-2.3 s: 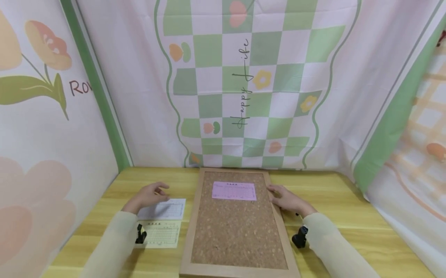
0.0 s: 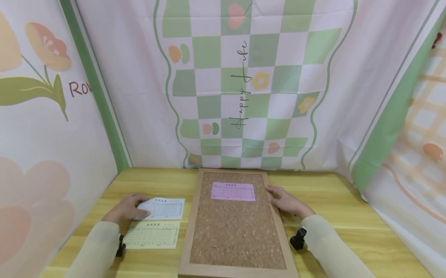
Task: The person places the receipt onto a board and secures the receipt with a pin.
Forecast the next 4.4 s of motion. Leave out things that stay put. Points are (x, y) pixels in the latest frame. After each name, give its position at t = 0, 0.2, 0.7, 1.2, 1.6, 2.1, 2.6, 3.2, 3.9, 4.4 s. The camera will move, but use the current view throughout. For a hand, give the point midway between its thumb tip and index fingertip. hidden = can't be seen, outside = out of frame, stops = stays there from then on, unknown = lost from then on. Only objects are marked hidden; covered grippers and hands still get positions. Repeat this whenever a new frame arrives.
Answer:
white paper receipt: (160, 209) (160, 209) (160, 208) (160, 208) (160, 207) (161, 206) (163, 204) (163, 201) (163, 198) (164, 196)
left hand: (158, 206) (158, 207) (158, 206) (156, 207) (154, 203) (154, 201) (155, 198) (155, 195) (155, 192) (155, 190)

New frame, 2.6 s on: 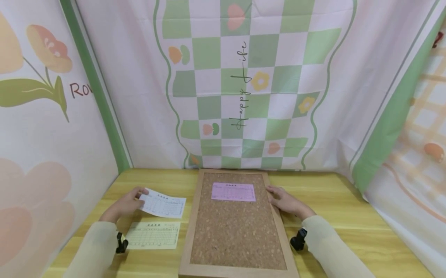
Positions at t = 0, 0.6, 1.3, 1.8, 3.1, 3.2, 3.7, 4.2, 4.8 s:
white paper receipt: (163, 205) (163, 201) (163, 198) (164, 196) (184, 199) (186, 199) (197, 198) (208, 199) (219, 201)
left hand: (156, 198) (155, 195) (155, 192) (156, 191) (175, 192) (178, 192) (188, 192) (198, 193) (208, 194)
right hand: (277, 193) (277, 193) (277, 194) (277, 193) (277, 195) (277, 195) (277, 195) (270, 196) (258, 202)

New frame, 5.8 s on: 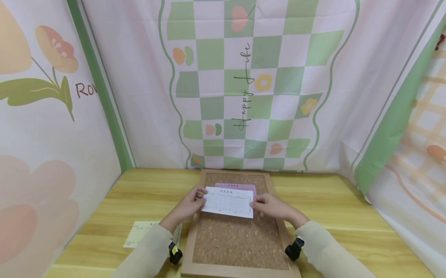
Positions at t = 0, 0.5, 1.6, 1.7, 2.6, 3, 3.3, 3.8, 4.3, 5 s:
white paper receipt: (229, 202) (232, 204) (236, 212) stops
left hand: (216, 196) (218, 199) (222, 207) (223, 208) (223, 209) stops
right hand: (261, 207) (264, 208) (269, 214) (269, 214) (270, 215) stops

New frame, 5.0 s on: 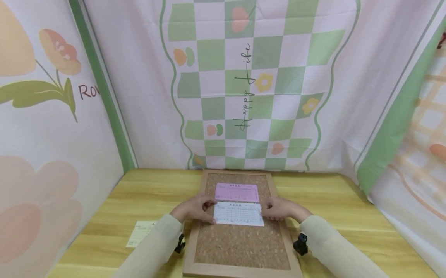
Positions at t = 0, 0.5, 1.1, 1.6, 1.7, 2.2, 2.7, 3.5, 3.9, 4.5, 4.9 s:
black pushpin: hidden (300, 216) (300, 216) (300, 216) (300, 216) (300, 215) (300, 215) (296, 212) (291, 209) (281, 205) (269, 203)
right hand: (274, 214) (284, 210) (302, 208) (309, 212) (309, 213) (310, 214) (309, 214) (306, 210) (301, 208) (290, 203) (279, 202)

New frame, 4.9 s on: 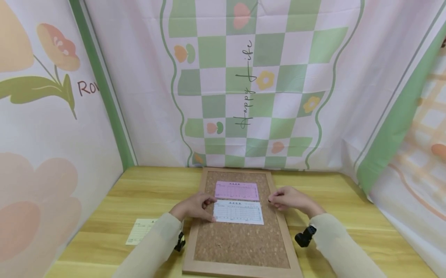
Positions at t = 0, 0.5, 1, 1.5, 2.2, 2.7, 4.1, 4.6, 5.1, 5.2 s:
black pushpin: (269, 202) (257, 201) (246, 201) (237, 200) stops
right hand: (278, 200) (266, 200) (256, 199) (247, 199) (245, 199) stops

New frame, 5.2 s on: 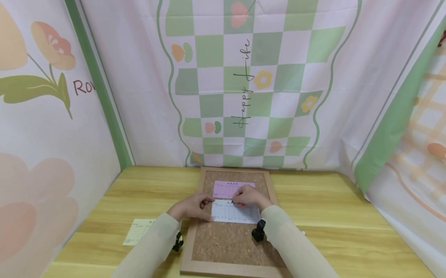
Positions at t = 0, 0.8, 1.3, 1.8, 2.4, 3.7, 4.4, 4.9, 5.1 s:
left hand: (223, 210) (223, 210) (223, 210) (223, 210) (223, 210) (223, 210) (222, 209) (216, 207) (210, 208)
right hand: (243, 201) (243, 201) (245, 200) (252, 199) (266, 197) (283, 200) stops

